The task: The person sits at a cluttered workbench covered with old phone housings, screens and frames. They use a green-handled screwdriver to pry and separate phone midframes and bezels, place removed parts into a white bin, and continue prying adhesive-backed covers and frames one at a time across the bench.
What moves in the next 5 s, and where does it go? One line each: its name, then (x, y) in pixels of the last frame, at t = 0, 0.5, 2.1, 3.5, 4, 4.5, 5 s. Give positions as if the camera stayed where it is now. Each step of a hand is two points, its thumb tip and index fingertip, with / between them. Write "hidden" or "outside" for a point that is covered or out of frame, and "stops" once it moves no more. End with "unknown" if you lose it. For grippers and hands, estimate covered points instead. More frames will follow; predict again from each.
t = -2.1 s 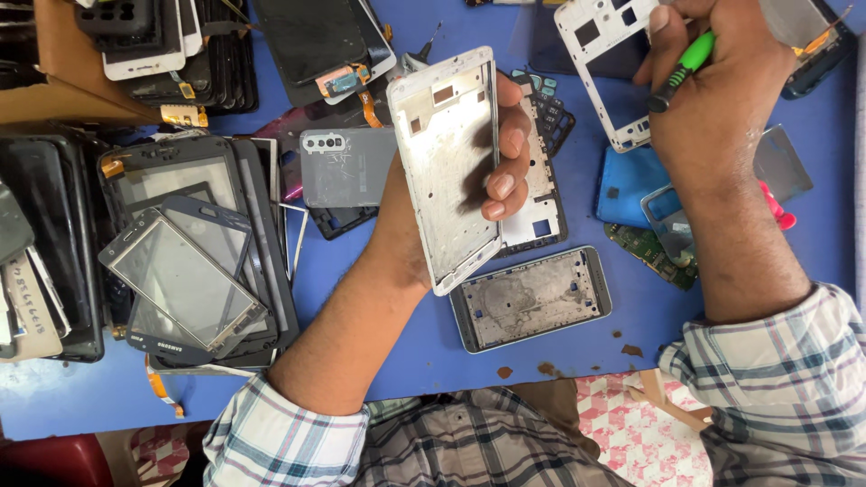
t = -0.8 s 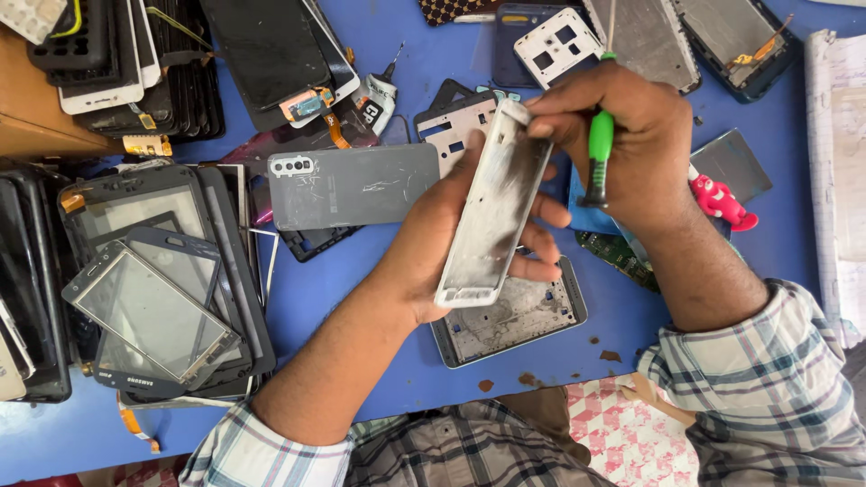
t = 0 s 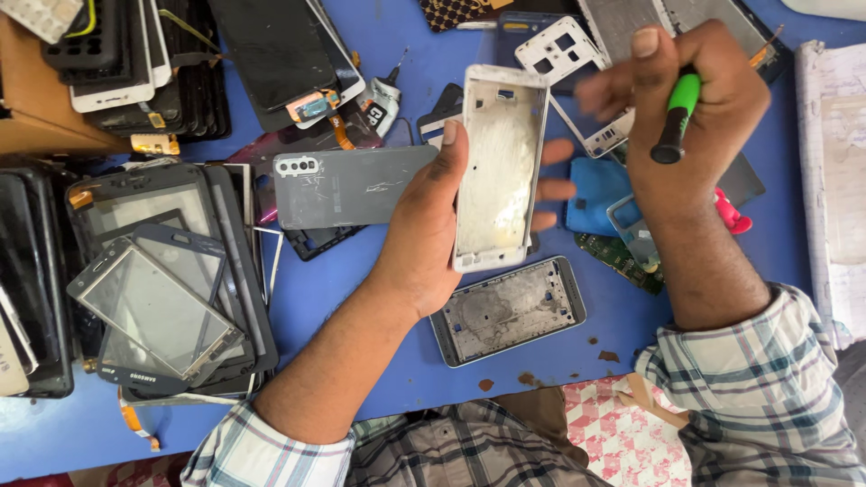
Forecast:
green-handled screwdriver: (685, 92) (621, 131) (750, 41) (719, 61) (627, 127) (628, 136) (621, 135)
white phone midframe with metal plate: (499, 169) (442, 129) (621, 52) (572, 53) stops
light-blue-edged phone frame: (509, 311) (509, 311) (509, 311) (560, 261) (527, 182) (534, 184) (539, 181)
left hand: (447, 128)/(532, 125) (368, 124)/(489, 93) (548, 231)/(535, 212) (556, 226)/(537, 211) (498, 143)/(501, 122) (492, 151)/(502, 135) (495, 152)/(503, 145)
right hand: (657, 42)/(650, 72) (569, 116)/(556, 103) (742, 19)/(733, 55) (726, 44)/(720, 58) (574, 102)/(582, 89) (575, 108)/(573, 86) (571, 104)/(565, 80)

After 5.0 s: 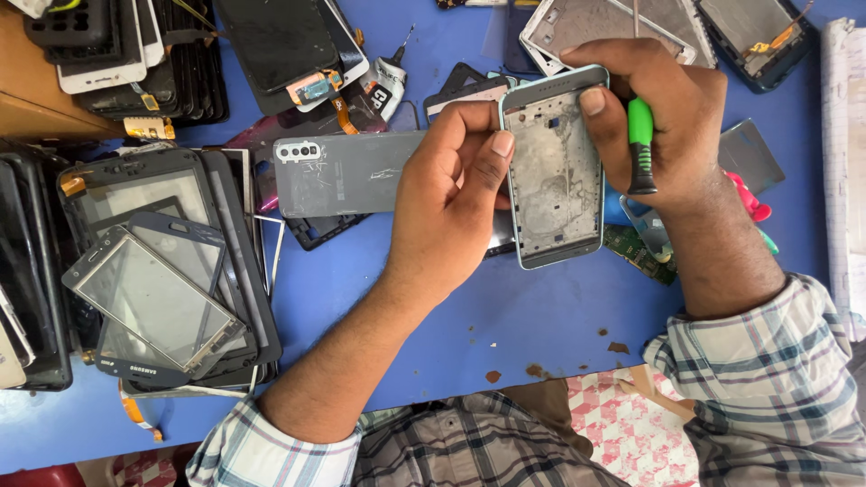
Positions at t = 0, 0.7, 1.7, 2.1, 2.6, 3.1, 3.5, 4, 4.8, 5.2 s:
green-handled screwdriver: (640, 119) (652, 113) (628, 126) (684, 111) (689, 122) (687, 130) (685, 136) (676, 128) (658, 134) (640, 282)
light-blue-edged phone frame: (555, 168) (540, 138) (476, 115) (439, 116) (440, 113) (440, 109) (444, 107) (441, 105) (495, 124) (574, 188)
left hand: (507, 137)/(515, 130) (481, 125)/(485, 113) (507, 139)/(513, 96) (471, 117)/(470, 58) (470, 120)/(476, 53) (468, 117)/(477, 58) (470, 118)/(478, 65) (468, 118)/(476, 65) (528, 142)/(535, 137) (580, 212)/(595, 232)
right hand: (589, 86)/(582, 61) (591, 83)/(605, 75) (567, 120)/(559, 100) (714, 89)/(600, 77) (639, 83)/(590, 101) (638, 86)/(589, 100) (637, 89)/(587, 98) (617, 81)/(580, 105) (593, 88)/(582, 51) (556, 274)/(610, 191)

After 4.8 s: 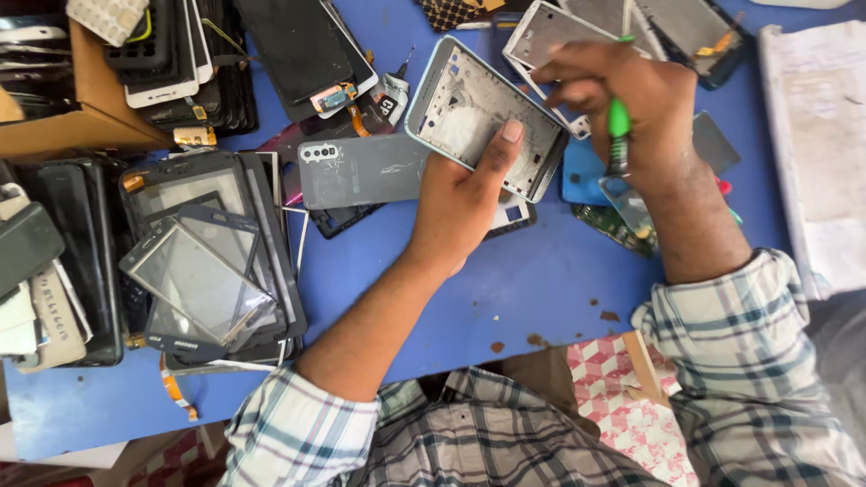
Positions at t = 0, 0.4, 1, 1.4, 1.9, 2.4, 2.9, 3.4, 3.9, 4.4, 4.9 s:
green-handled screwdriver: (618, 114) (617, 241) (623, 334) (624, 317) (589, 327) (601, 327) (607, 323) (631, 341) (634, 313) stops
light-blue-edged phone frame: (487, 119) (558, 163) (567, 282) (573, 267) (545, 282) stops
left hand: (516, 132)/(523, 131) (562, 183)/(580, 209) (508, 395)/(483, 364) (485, 382)/(481, 360) (480, 408)/(472, 375) (475, 411)/(469, 384) (464, 394)/(461, 374) (444, 343)/(436, 328) (439, 294)/(438, 277) (446, 272)/(440, 266) (414, 288)/(411, 287)
right hand: (563, 80)/(553, 53) (547, 243)/(585, 164) (577, 327)/(583, 290) (582, 303)/(589, 274) (534, 319)/(566, 277) (554, 296)/(590, 276) (556, 294)/(590, 275) (598, 302)/(611, 289) (618, 261)/(617, 262) (625, 263)/(621, 266) (627, 261)/(625, 266)

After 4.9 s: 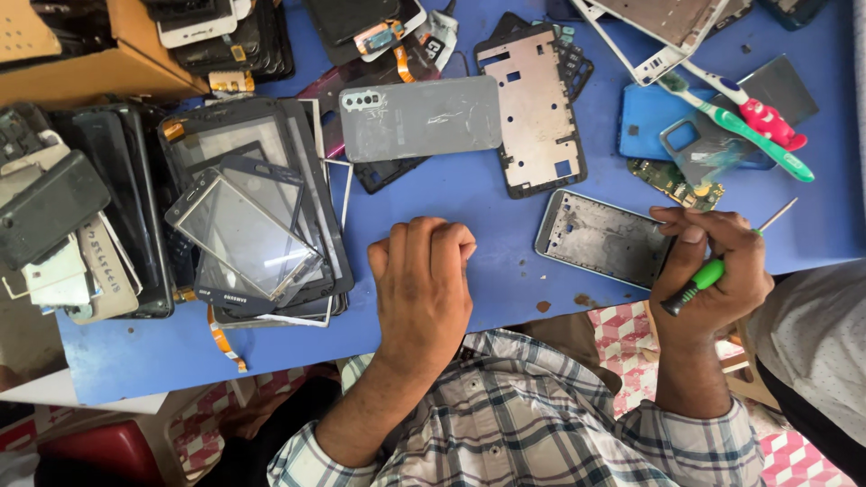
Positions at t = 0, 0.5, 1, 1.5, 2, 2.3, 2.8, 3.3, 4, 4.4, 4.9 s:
green-handled screwdriver: (709, 272) (711, 272) (714, 272) (713, 273) (715, 274) (720, 274) (730, 256) stops
clear touchscreen glass with thin border: (244, 235) (244, 235) (244, 235) (244, 235) (244, 235) (244, 235) (244, 235) (239, 221) (234, 239) (233, 236) (247, 216)
dark blue Samsung screen glass: (249, 235) (249, 235) (249, 235) (249, 235) (249, 235) (249, 235) (249, 235) (249, 235) (252, 215) (258, 215) (257, 227)
left hand: (465, 243)/(465, 242) (451, 248)/(448, 233) (443, 265)/(432, 252) (438, 260)/(435, 250) (432, 252)/(421, 245) (457, 274)/(441, 263) (367, 261)/(298, 240) (333, 244)/(210, 216) (322, 253)/(190, 237) (323, 261)/(207, 228) (306, 263)/(222, 211)
right hand: (700, 215)/(694, 221) (702, 216)/(697, 222) (707, 220)/(702, 221) (703, 218)/(700, 221) (706, 223)/(703, 221) (710, 229)/(706, 225) (717, 236)/(698, 216) (713, 228)/(701, 212) stops

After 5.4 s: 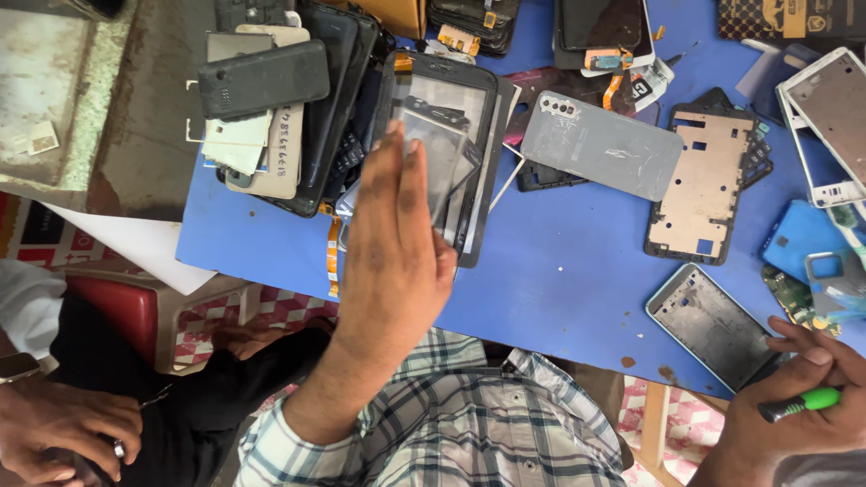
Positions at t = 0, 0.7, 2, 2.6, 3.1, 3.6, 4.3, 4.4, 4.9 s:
green-handled screwdriver: (821, 398) (824, 398) (821, 400) (823, 402) (827, 401) (827, 400) (823, 399) (822, 399) (794, 431)
clear touchscreen glass with thin border: (429, 162) (425, 171) (430, 167) (426, 168) (424, 167) (422, 166) (418, 163) (418, 166) (660, 246)
left hand: (430, 231)/(411, 143) (426, 232)/(389, 142) (421, 190)/(382, 140) (437, 248)/(384, 183) (430, 242)/(371, 177) (422, 233)/(364, 170) (406, 222)/(372, 170) (390, 215)/(371, 175) (593, 295)/(590, 277)
right hand: (817, 364)/(807, 350) (817, 369)/(799, 348) (821, 368)/(803, 349) (815, 373)/(794, 343) (821, 374)/(798, 343) (825, 366)/(798, 346) (821, 365)/(804, 349) (822, 363)/(807, 347) (783, 379)/(796, 363)

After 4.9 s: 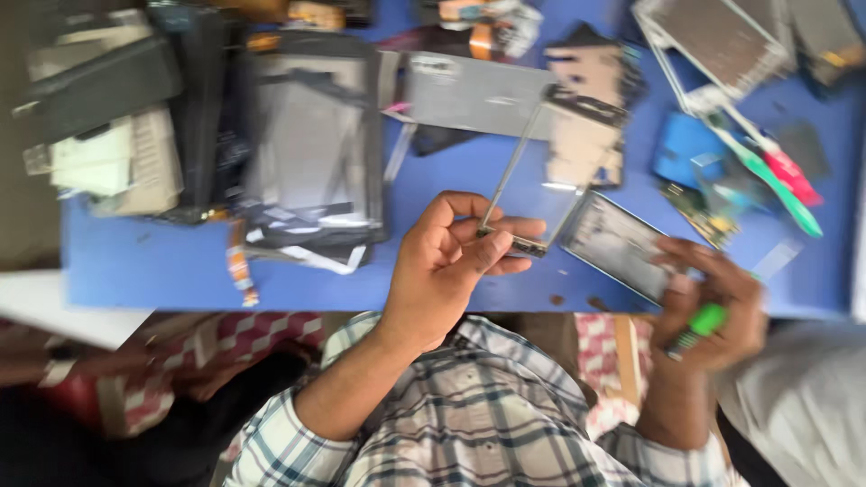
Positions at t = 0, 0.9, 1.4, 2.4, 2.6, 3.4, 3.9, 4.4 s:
green-handled screwdriver: (708, 319) (653, 297) (669, 300) (656, 292) (648, 292) (653, 293) (638, 292) (650, 296)
clear touchscreen glass with thin border: (552, 173) (579, 206) (561, 196) (561, 210) (559, 212) (552, 209) stops
left hand: (502, 235)/(497, 219) (569, 244)/(576, 244) (556, 246)/(557, 240) (562, 255)/(564, 243) (562, 258)/(566, 241) (557, 258)/(557, 250) stops
right hand: (688, 274)/(699, 257) (614, 253)/(634, 239) (629, 254)/(654, 248) (614, 249)/(642, 247) (603, 253)/(638, 248) (608, 254)/(642, 247) (601, 254)/(632, 249) (609, 256)/(646, 251)

